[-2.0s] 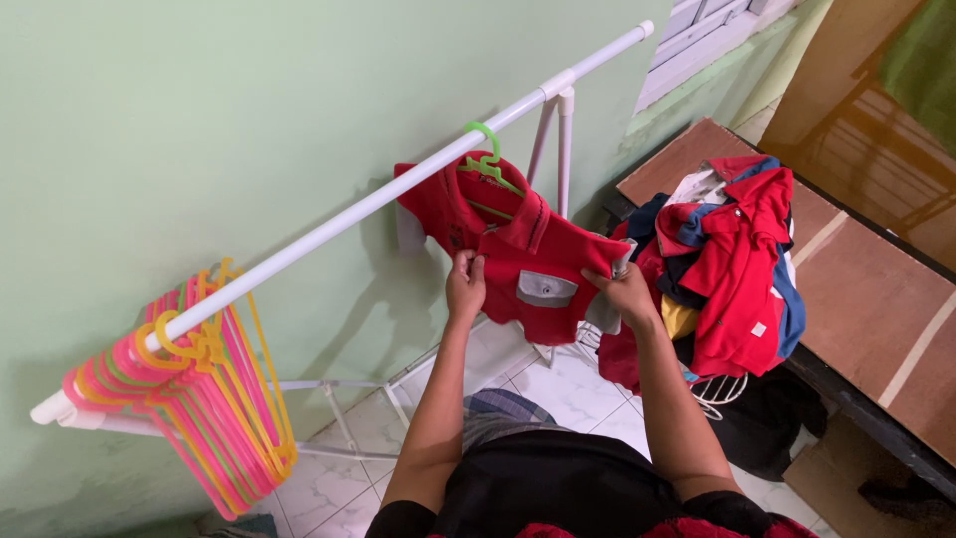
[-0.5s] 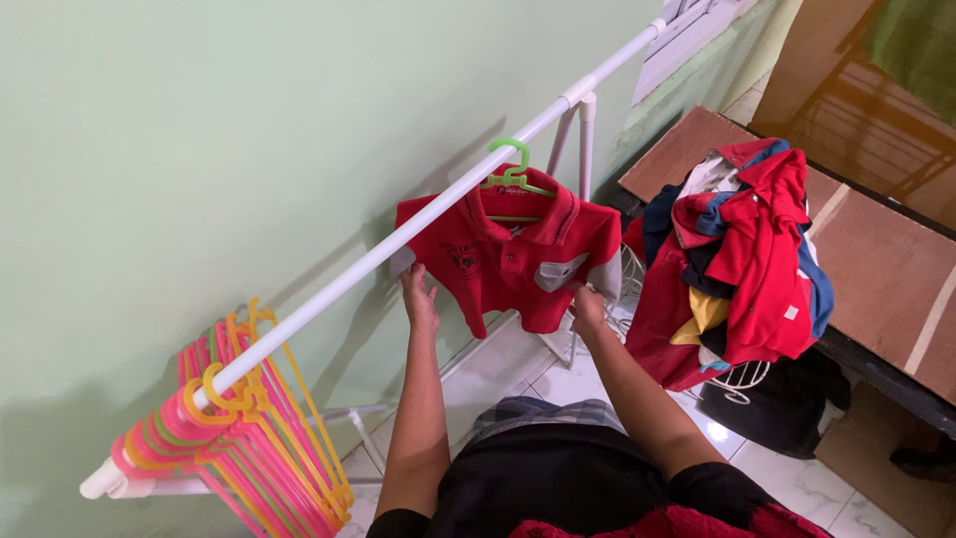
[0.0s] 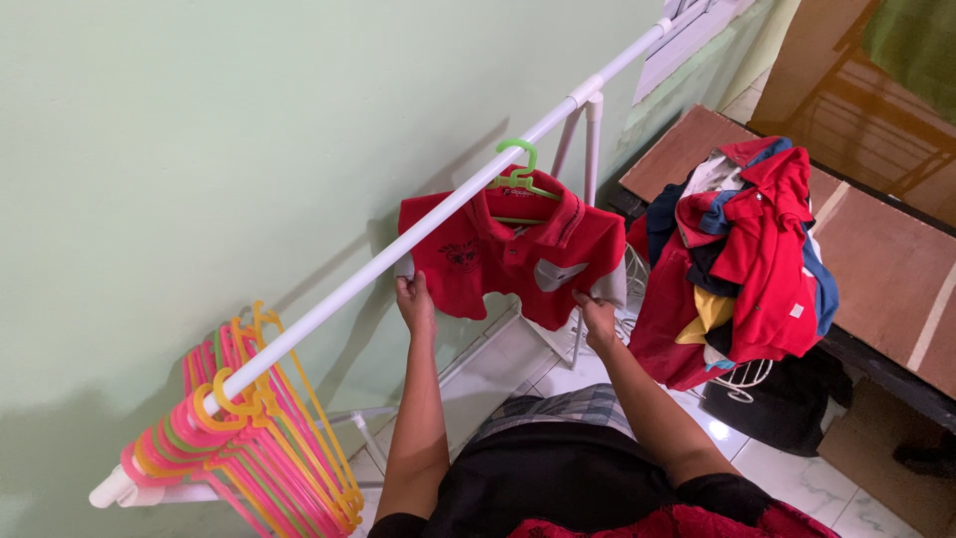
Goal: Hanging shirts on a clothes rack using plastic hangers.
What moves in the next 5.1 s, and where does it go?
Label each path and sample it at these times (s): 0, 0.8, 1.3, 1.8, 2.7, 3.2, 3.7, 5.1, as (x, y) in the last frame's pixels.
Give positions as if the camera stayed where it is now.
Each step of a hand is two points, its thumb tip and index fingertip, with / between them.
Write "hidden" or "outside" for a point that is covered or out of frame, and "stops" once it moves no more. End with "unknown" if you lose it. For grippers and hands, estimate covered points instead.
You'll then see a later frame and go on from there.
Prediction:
red polo shirt with grey pocket and sleeves: (512, 262) (511, 282) (530, 272) (519, 274) (527, 278) (526, 290) (513, 273) (528, 273)
left hand: (419, 270)/(416, 269) (394, 273)/(401, 271) (449, 318)/(449, 322) (403, 290)/(409, 299) (433, 307)/(436, 310) (453, 344)/(444, 344) (403, 299)/(417, 295) (374, 273)/(381, 267)
right hand: (575, 290)/(576, 289) (629, 261)/(618, 258) (601, 301)/(596, 302) (614, 280)/(607, 272) (624, 284)/(612, 283) (607, 329)/(608, 329) (633, 283)/(626, 292) (694, 227)/(683, 220)

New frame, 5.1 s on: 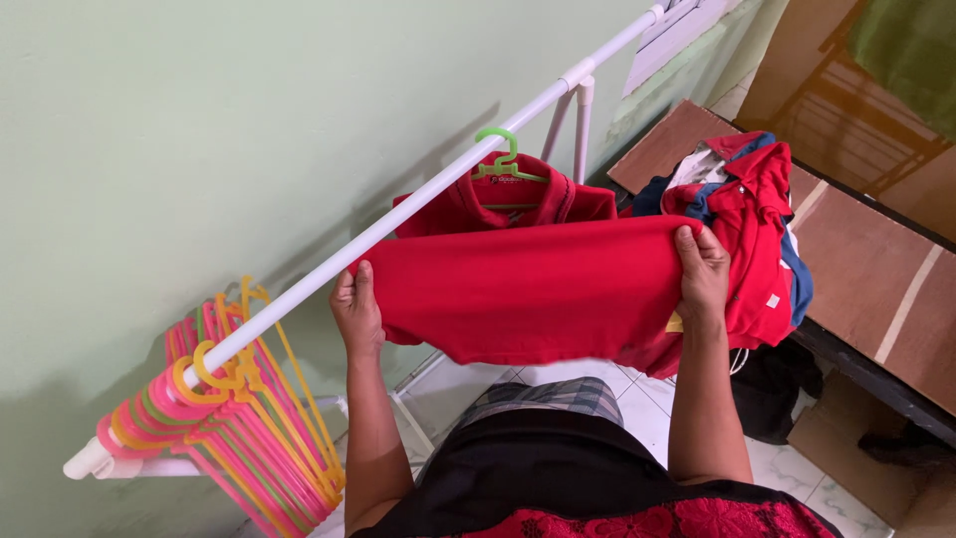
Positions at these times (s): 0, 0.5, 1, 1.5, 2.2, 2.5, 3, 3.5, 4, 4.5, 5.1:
red polo shirt with grey pocket and sleeves: (520, 269) (508, 255) (510, 260) (514, 256) (511, 258) (511, 251) (518, 246) (512, 240) (510, 253) (503, 244) (512, 250)
left hand: (363, 265)/(370, 259) (360, 269)/(360, 256) (357, 265)/(358, 256) (365, 279)/(367, 275) (366, 295)/(369, 281) (368, 285)/(359, 262) (377, 283)/(373, 267) (355, 283)/(351, 272) (348, 279)/(345, 271) (377, 297)/(371, 268) (367, 276)/(363, 258)
right hand: (685, 228)/(675, 221) (656, 258)/(648, 251) (678, 232)/(666, 228) (685, 245)/(679, 232) (666, 244)/(667, 246) (673, 244)/(670, 240) (674, 233)/(667, 224) (674, 233)/(664, 233) (675, 233)/(672, 234) (653, 258)/(656, 240) (672, 244)/(667, 239)

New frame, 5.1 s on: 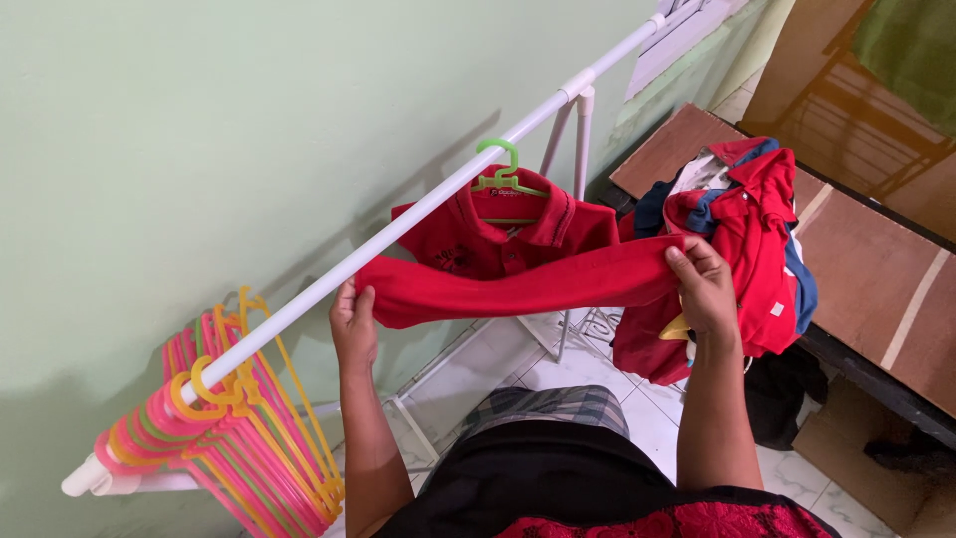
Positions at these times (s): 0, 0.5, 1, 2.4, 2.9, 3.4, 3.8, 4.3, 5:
red polo shirt with grey pocket and sleeves: (511, 256) (511, 256) (521, 267) (512, 270) (524, 279) (523, 271) (516, 271) stops
green plastic hanger: (500, 181) (500, 176) (500, 181) (490, 190) (490, 192) (486, 181) (482, 185) stops
left hand: (366, 282)/(363, 264) (371, 287)/(366, 280) (521, 332)/(526, 325) (542, 316)/(541, 317) (567, 338)/(571, 345) (579, 321)/(578, 317) (574, 324)/(568, 319) (572, 326)/(574, 319) (578, 329)/(575, 331)
right hand: (672, 249)/(668, 244) (646, 262)/(648, 255) (541, 317)/(539, 313) (583, 309)/(574, 310) (602, 280)/(591, 286) (593, 313)/(581, 294) (589, 317)/(587, 307) (590, 312)/(590, 309) (602, 307)/(602, 303)

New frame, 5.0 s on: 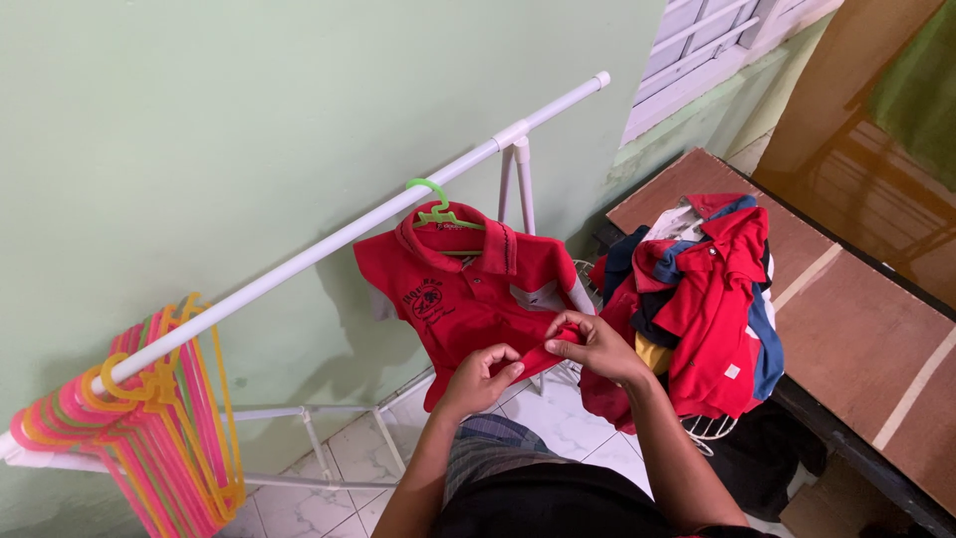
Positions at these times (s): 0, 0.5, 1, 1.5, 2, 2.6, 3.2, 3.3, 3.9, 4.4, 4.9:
left hand: (522, 366)/(522, 367) (522, 361)/(522, 357) (522, 355)/(519, 348) (526, 356)/(529, 356) (517, 372)/(511, 377) (516, 375)/(508, 372) (489, 382)/(460, 385) (484, 381)/(450, 381) (476, 365)/(448, 363) (439, 343)/(429, 338) (427, 319)/(430, 310)
right hand: (548, 347)/(550, 342) (550, 346)/(546, 333) (544, 341)/(543, 341) (520, 355)/(514, 327) (540, 335)/(536, 336) (528, 359)/(530, 343) (538, 350)/(538, 345) (541, 347)/(535, 337) (531, 338)/(532, 338) (540, 335)/(534, 315) (549, 318)/(545, 319)

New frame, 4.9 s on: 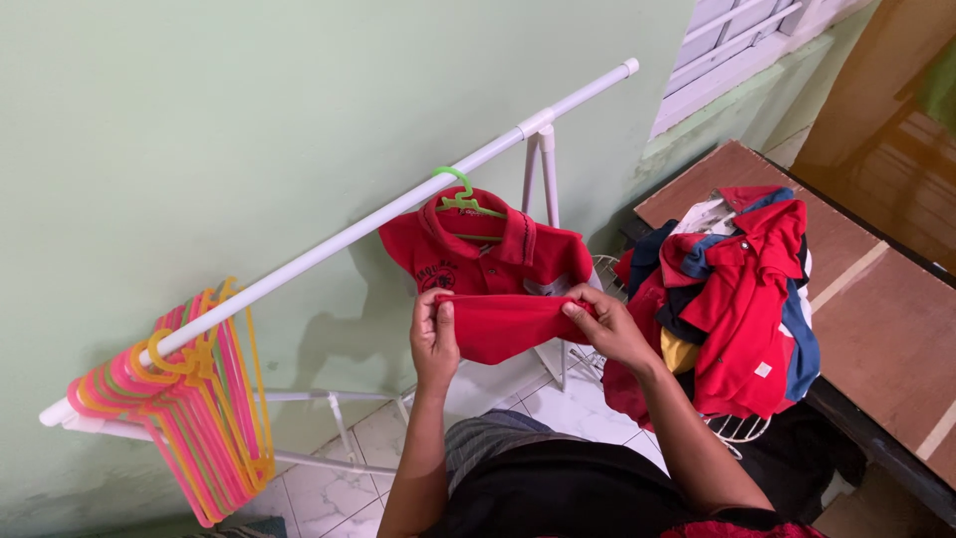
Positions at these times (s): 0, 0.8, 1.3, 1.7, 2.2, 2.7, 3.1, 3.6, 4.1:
red polo shirt with grey pocket and sleeves: (488, 279) (481, 281) (477, 284) (481, 283) (486, 284) (477, 283) (500, 263) (505, 274) (494, 282)
green plastic hanger: (462, 203) (455, 207) (457, 210) (460, 210) (465, 207) (469, 219) (475, 206) stops
left hand: (445, 304)/(448, 295) (512, 318)/(515, 309) (538, 331)/(521, 302) (539, 337)/(543, 326) (440, 328)/(450, 325) (388, 299)/(379, 296) (440, 279)/(439, 274) (438, 259)/(417, 244) (388, 256)/(393, 257)
right hand: (566, 306)/(562, 307) (566, 312)/(554, 315) (547, 302)/(541, 311) (547, 297)/(536, 314) (542, 318)/(532, 327) (551, 305)/(587, 250) (556, 295)/(555, 282) (563, 295)/(566, 283) (594, 281)/(593, 274)

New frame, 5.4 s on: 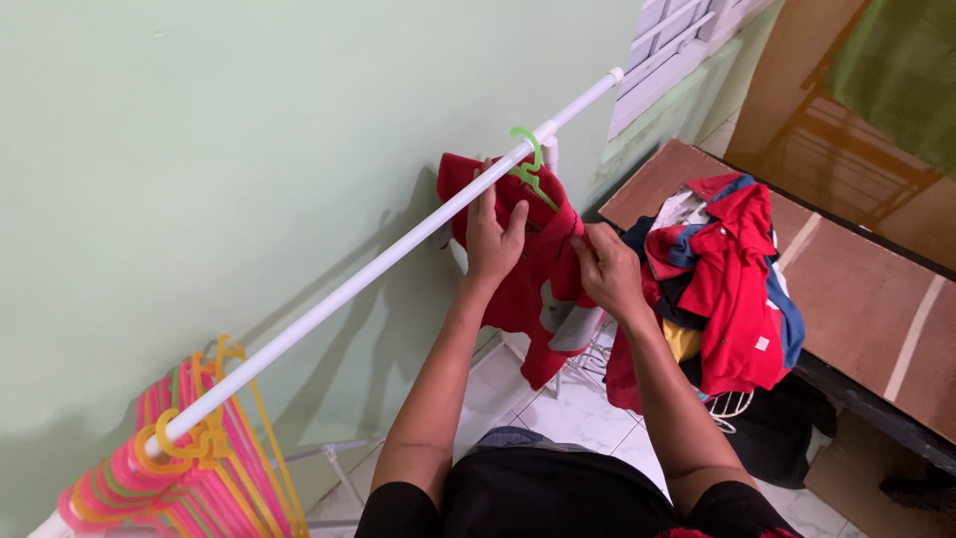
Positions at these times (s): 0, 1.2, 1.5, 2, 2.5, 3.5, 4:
red polo shirt with grey pocket and sleeves: (523, 262) (550, 262) (540, 240) stops
green plastic hanger: (527, 173) (539, 168) (570, 149) stops
red shirt with small white label: (738, 291) (738, 291) (738, 291) (738, 291) (743, 284) (732, 283) (758, 285)
left hand: (524, 202)/(492, 163) (535, 237)/(523, 220) (616, 255)/(616, 245) (701, 255)/(695, 236) (702, 278)/(683, 255) (705, 248)/(721, 240) (740, 232)/(728, 220)
right hand: (576, 238)/(581, 236) (591, 291)/(596, 251) (657, 284)/(654, 267) (726, 274)/(757, 247) (749, 276)/(754, 253) (754, 275)/(748, 246) (752, 262)/(757, 267)

